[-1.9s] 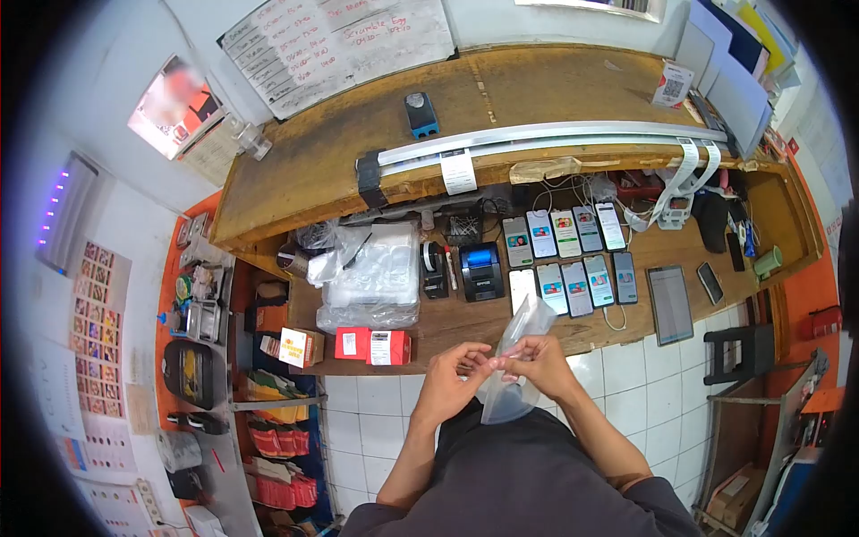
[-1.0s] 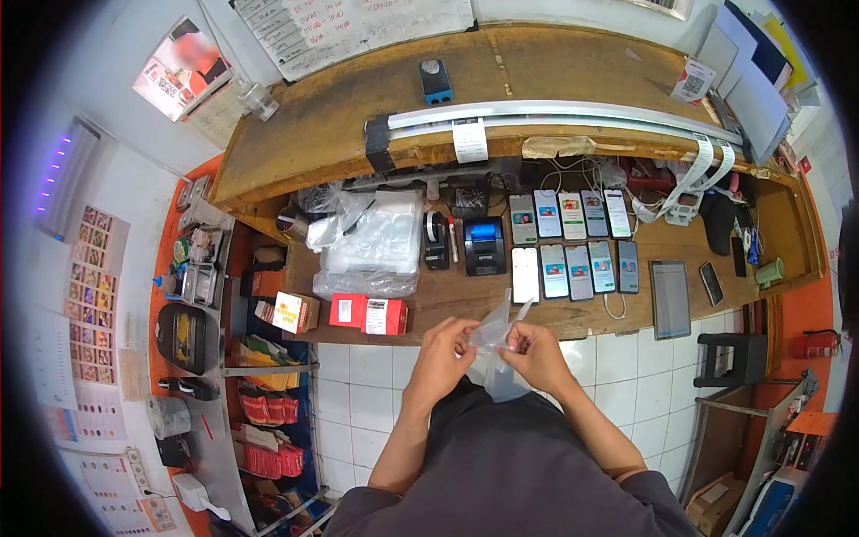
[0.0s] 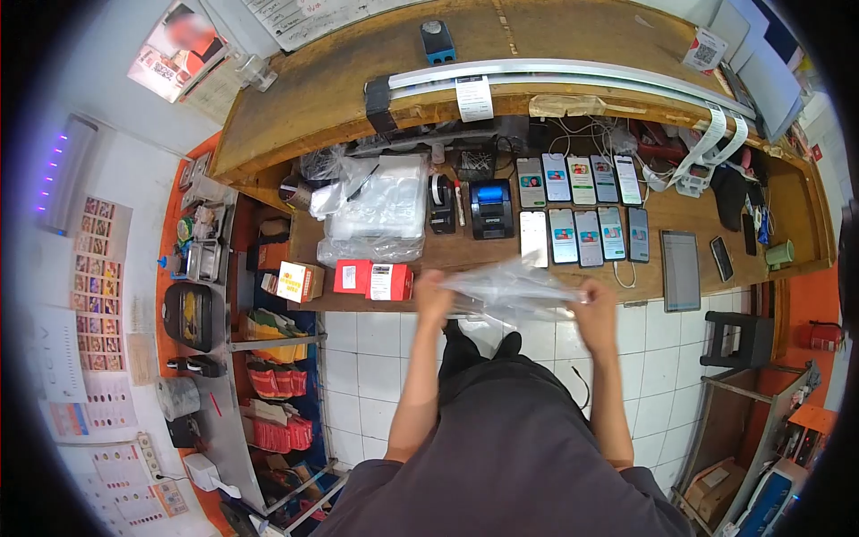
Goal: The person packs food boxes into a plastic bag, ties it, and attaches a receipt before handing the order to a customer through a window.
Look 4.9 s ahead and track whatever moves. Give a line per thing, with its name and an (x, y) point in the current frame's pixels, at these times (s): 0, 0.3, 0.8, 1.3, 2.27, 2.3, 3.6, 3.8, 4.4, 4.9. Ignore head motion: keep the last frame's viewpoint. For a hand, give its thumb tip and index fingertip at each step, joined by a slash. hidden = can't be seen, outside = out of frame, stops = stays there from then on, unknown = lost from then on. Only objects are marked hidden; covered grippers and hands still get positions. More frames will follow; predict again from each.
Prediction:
clear plastic bag: (510, 289) (507, 287) (525, 309) (472, 301) (444, 296) (454, 285) (443, 279) (425, 292) (409, 264) (433, 279)
red food box with barcode label: (391, 282) (391, 282) (391, 282) (391, 282) (415, 254) (417, 265) (458, 275) stops
red food box with small white label: (352, 277) (352, 277) (352, 277) (352, 277) (352, 277) (352, 277) (349, 265) (362, 233) (434, 287) (439, 291)
left hand: (450, 290)/(441, 282) (434, 291)/(425, 261) (491, 351)/(507, 284) (412, 324)/(417, 311) (423, 306)/(425, 257) (421, 304)/(422, 254) (404, 334)/(407, 298) (396, 314)/(399, 272) (377, 292)/(376, 248) (380, 288)/(380, 242)
right hand: (554, 301)/(577, 306) (572, 280)/(585, 290) (517, 294)/(519, 283) (511, 308)/(521, 292) (423, 280)/(424, 220) (429, 291)/(428, 233) (346, 278)/(340, 247) (355, 244)/(349, 204) (416, 291)/(407, 274) (476, 294)/(464, 265)

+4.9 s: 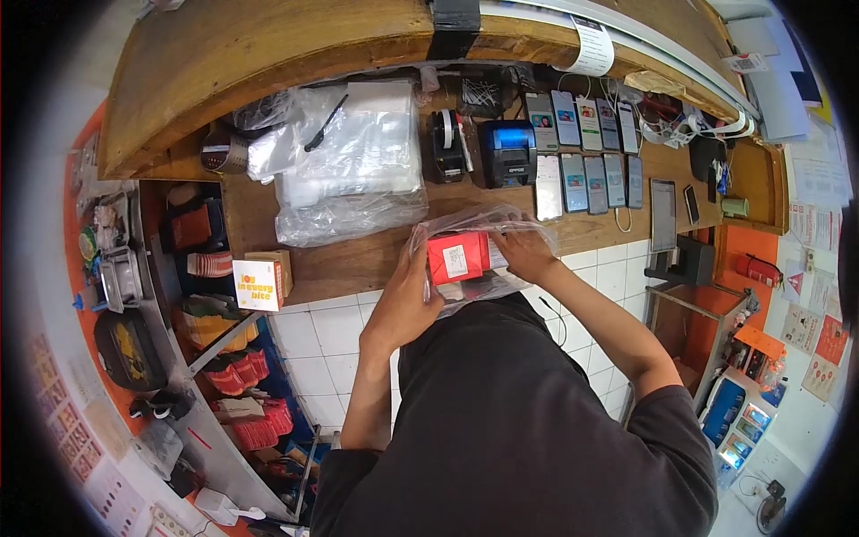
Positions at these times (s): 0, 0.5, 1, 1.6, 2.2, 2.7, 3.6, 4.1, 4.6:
clear plastic bag: (481, 258) (495, 257) (494, 243) (487, 238) (464, 259) (436, 253) (437, 240) (432, 246) (477, 251)
red food box with barcode label: (502, 250) (505, 242) (496, 235) (498, 222) (504, 249) (503, 241) stops
left hand: (435, 292)/(422, 228) (446, 301)/(439, 232) (446, 298)/(443, 230) (445, 294)/(444, 229) (440, 294)/(426, 237) (429, 310)/(419, 272) (418, 293)/(412, 257) (419, 289)/(405, 241) (438, 277)/(425, 214)
right hand: (510, 259)/(492, 227) (547, 277)/(551, 270) (509, 256)/(515, 240) (508, 243)/(512, 224) (485, 269)/(472, 244) (339, 118)/(331, 100) (413, 13)/outside (470, 118)/(467, 130) (496, 222)/(490, 208)

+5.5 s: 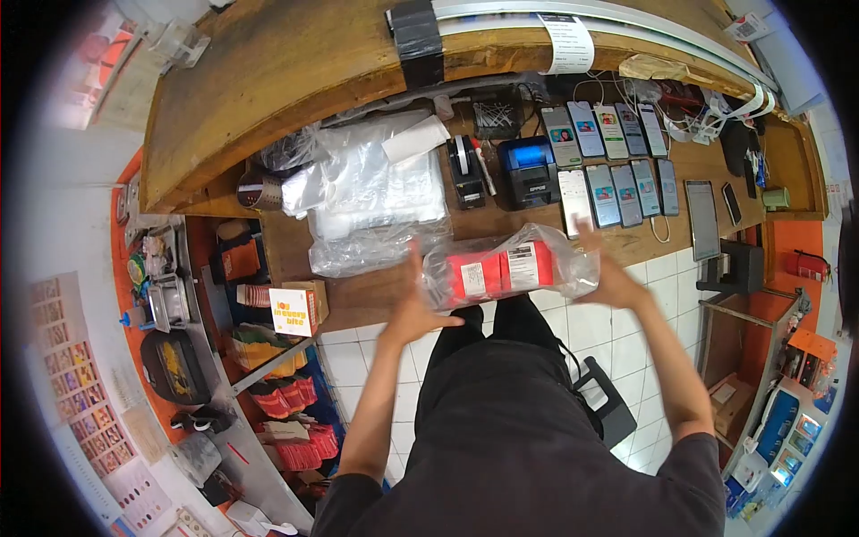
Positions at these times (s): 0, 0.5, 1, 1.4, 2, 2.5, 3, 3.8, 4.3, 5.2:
clear plastic bag: (507, 268) (500, 262) (502, 266) (500, 272) (519, 262) (512, 262) (507, 265) (512, 277) (512, 281) (517, 285)
thin white cable tie: hidden hidden hidden hidden hidden (490, 115) (539, 133) (514, 278) hidden hidden
left hand: (465, 318)/(414, 245) (512, 286)/(507, 259) (513, 257)/(501, 235) (510, 262)/(512, 256) (507, 274)/(503, 266) (500, 287)/(505, 275) (501, 290)/(503, 283) (491, 291)/(501, 276) (483, 290)/(487, 277) (486, 293)/(491, 278)
right hand: (575, 296)/(577, 224) (502, 281)/(496, 258) (513, 218)/(496, 217) (484, 107)/(484, 99) (489, 111)/(485, 99) (490, 109)/(493, 105) (537, 141)/(540, 143) (518, 287)/(516, 276) (505, 288)/(498, 271) (511, 295)/(511, 279)

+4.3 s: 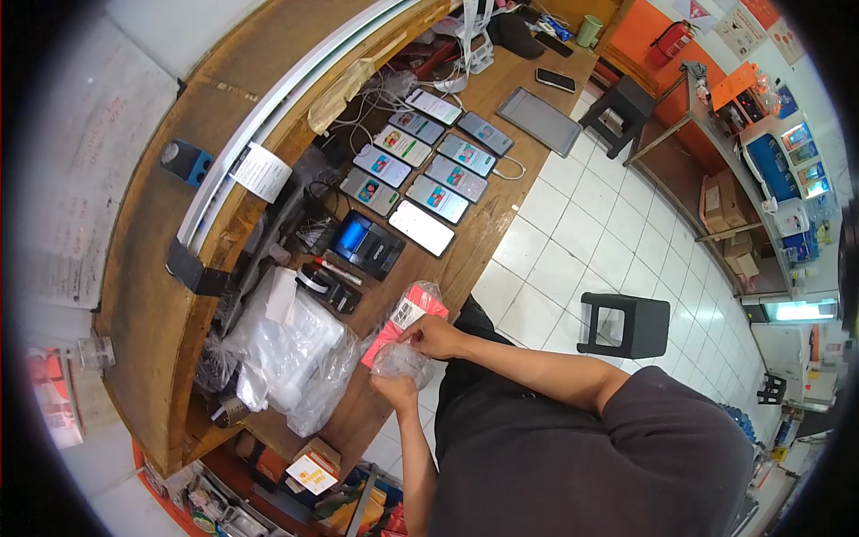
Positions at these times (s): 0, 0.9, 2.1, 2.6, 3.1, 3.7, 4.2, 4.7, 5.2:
clear plastic bag: (404, 342) (412, 341) (398, 340) (395, 339) (391, 334) (409, 326) stops
white paper receipt: (262, 172) (262, 172) (262, 172) (262, 172) (262, 172) (261, 171) (343, 342) (368, 335) (365, 327)
left hand: (401, 362)/(395, 351) (407, 360)/(401, 347) (413, 354)/(402, 349) (411, 352)/(402, 348) (403, 345)/(396, 342) (402, 351)/(379, 343) (336, 337)/(333, 326) (361, 324)/(358, 320) (358, 318)/(358, 308)
right hand: (415, 346)/(399, 338) (425, 346)/(414, 335) (425, 346)/(415, 341) (417, 343)/(411, 340) (422, 349)/(417, 346) (267, 181)/(274, 151) (346, 344)/(345, 323) (346, 297)/(344, 286) (369, 317)/(378, 315)

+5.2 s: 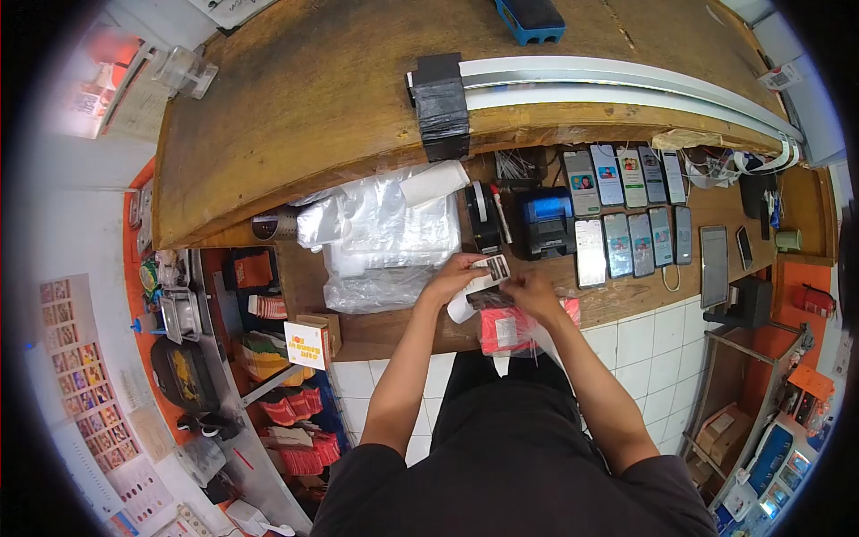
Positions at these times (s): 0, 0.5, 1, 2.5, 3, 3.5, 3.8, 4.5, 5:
clear plastic bag: (528, 328) (529, 328) (540, 325) (299, 208) (304, 30) (314, 19) stops
red food box with barcode label: (562, 317) (562, 317) (562, 317) (453, 144) (356, 4) (357, 15) stops
red food box with small white label: (503, 330) (503, 330) (503, 330) (284, 289) (274, 49) stops
white box with yellow lettering: (306, 345) (306, 345) (306, 345) (310, 344) (378, 344) stops
brown cardboard food box: (330, 332) (330, 332) (330, 332) (333, 330) (382, 309) (397, 316) stops
white paper receipt: (481, 281) (489, 279) (481, 318) (190, 250) (236, 75) stops
clear plastic bag: hidden hidden hidden hidden hidden hidden (393, 231) (390, 296) (509, 326)
left hand: (490, 275)/(495, 265) (495, 258)/(501, 257) (486, 298)/(491, 292) (294, 325)/(280, 320) (366, 330)/(349, 330) (379, 244)/(387, 236) (395, 228)/(398, 221) (312, 278)/(314, 276) (459, 340)/(420, 292)
right hand: (501, 284)/(506, 287) (501, 297)/(507, 302) (493, 347)/(492, 352) unknown

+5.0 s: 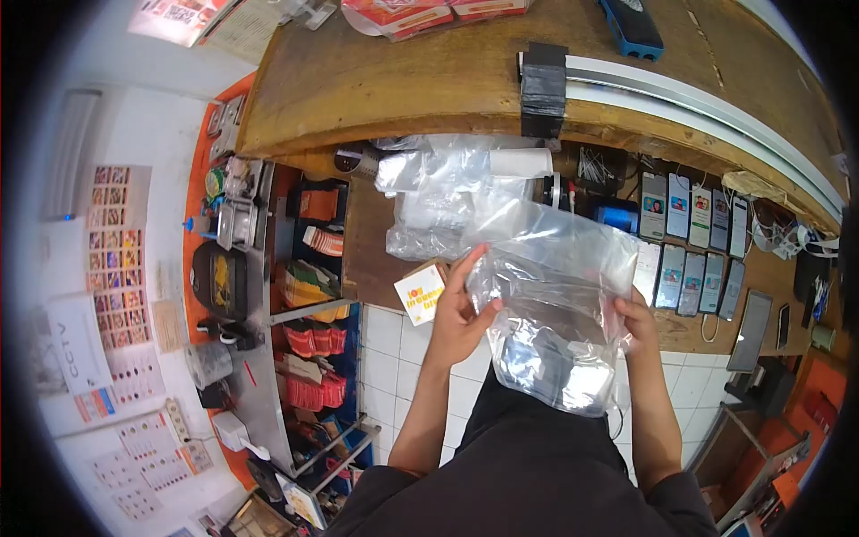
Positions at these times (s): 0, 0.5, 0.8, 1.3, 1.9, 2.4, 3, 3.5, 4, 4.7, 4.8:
white box with yellow lettering: (421, 293) (421, 293) (421, 293) (421, 293) (421, 293) (421, 293) (414, 300) (487, 279) (531, 284) stops
brown cardboard food box: (442, 273) (442, 273) (442, 273) (442, 273) (442, 273) (442, 273) (442, 273) (442, 273) (435, 285) (486, 339) (489, 332)
clear plastic bag: (553, 306) (629, 370) (581, 395) (593, 395) (607, 416) (561, 392) (495, 363) (476, 340) (492, 355) (462, 340) (466, 340)
left hand: (504, 303)/(483, 247) (613, 408)/(602, 381) (532, 385)/(530, 389) (487, 407)/(482, 416) (580, 373)/(578, 334) (516, 442)/(520, 422) (456, 376)/(456, 347) (449, 339)/(444, 307) (450, 356)/(454, 324) (415, 357)/(423, 303) (416, 355)/(421, 301)
right hand: (618, 301)/(602, 273) (603, 374)/(610, 370) (597, 399)/(616, 404) (688, 379)/(689, 379) (638, 392)/(643, 379) (570, 375)/(575, 336) (432, 314)/(395, 288) (488, 308)/(492, 259) (436, 308)/(412, 276) (464, 368)/(474, 318) (474, 353)/(480, 316)

